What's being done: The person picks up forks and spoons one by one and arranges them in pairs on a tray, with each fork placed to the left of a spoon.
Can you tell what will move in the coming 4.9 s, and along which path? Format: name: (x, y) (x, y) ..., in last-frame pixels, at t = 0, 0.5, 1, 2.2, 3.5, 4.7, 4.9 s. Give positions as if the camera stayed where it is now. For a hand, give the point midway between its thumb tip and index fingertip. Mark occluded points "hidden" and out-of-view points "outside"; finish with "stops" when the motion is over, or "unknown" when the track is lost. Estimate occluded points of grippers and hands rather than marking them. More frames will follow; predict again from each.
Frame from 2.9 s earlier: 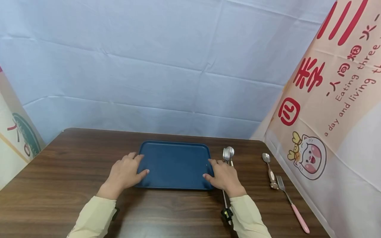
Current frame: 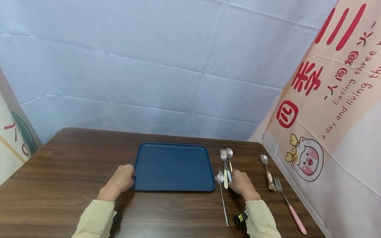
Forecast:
fork with light blue handle: (227, 166) (227, 166) (227, 165) (225, 162) (206, 159) (181, 159) (179, 160)
right hand: (236, 182) (237, 184) (237, 184) (235, 178) (217, 175) (193, 175) (191, 175)

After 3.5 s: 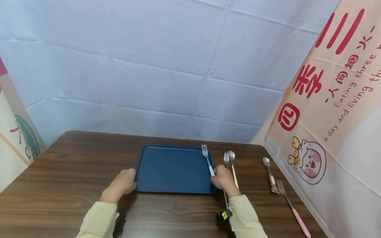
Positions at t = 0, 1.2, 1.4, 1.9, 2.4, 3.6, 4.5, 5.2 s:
fork with light blue handle: (208, 161) (184, 162) (182, 162) (174, 162) (166, 161) (154, 166) (149, 166) (147, 165)
right hand: (220, 178) (196, 177) (194, 178) (186, 176) (179, 174) (158, 175) (151, 176) (150, 177)

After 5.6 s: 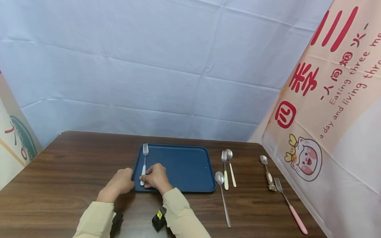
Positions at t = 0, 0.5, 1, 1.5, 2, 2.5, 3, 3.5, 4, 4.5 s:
right hand: (147, 176) (147, 176) (147, 179) (154, 181) (156, 181) (170, 181) (181, 181) (189, 184) (198, 187) (205, 190)

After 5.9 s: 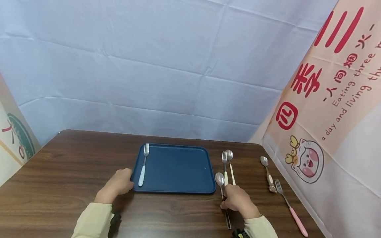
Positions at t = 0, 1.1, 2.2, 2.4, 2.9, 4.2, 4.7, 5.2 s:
long all-steel spoon: (223, 198) (229, 198) (229, 199) (229, 199) (229, 199) (231, 189) (225, 186) (216, 181)
right hand: (229, 203) (237, 200) (235, 202) (235, 202) (236, 200) (235, 192) (229, 187) (222, 182)

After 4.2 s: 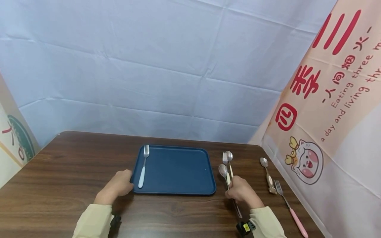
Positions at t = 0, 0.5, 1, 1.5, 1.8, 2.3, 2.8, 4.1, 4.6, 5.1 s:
long all-steel spoon: (231, 190) (225, 187) (216, 182) (207, 179) (202, 178) (193, 178) (186, 175) (170, 170) (165, 170) (163, 170)
right hand: (235, 193) (229, 188) (222, 183) (214, 181) (209, 180) (200, 179) (192, 177) (174, 171) (169, 170) (168, 170)

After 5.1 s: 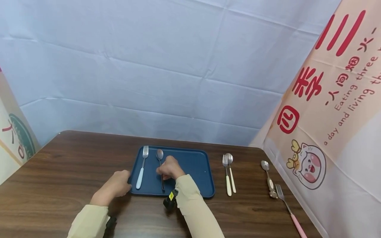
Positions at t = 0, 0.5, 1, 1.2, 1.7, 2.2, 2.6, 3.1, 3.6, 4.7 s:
long all-steel spoon: (161, 171) (158, 170) (156, 169) (155, 169) (154, 168) stops
right hand: (166, 171) (162, 170) (159, 169) (159, 168) (158, 168) (158, 169) (157, 169) (156, 170) (156, 171) (157, 175)

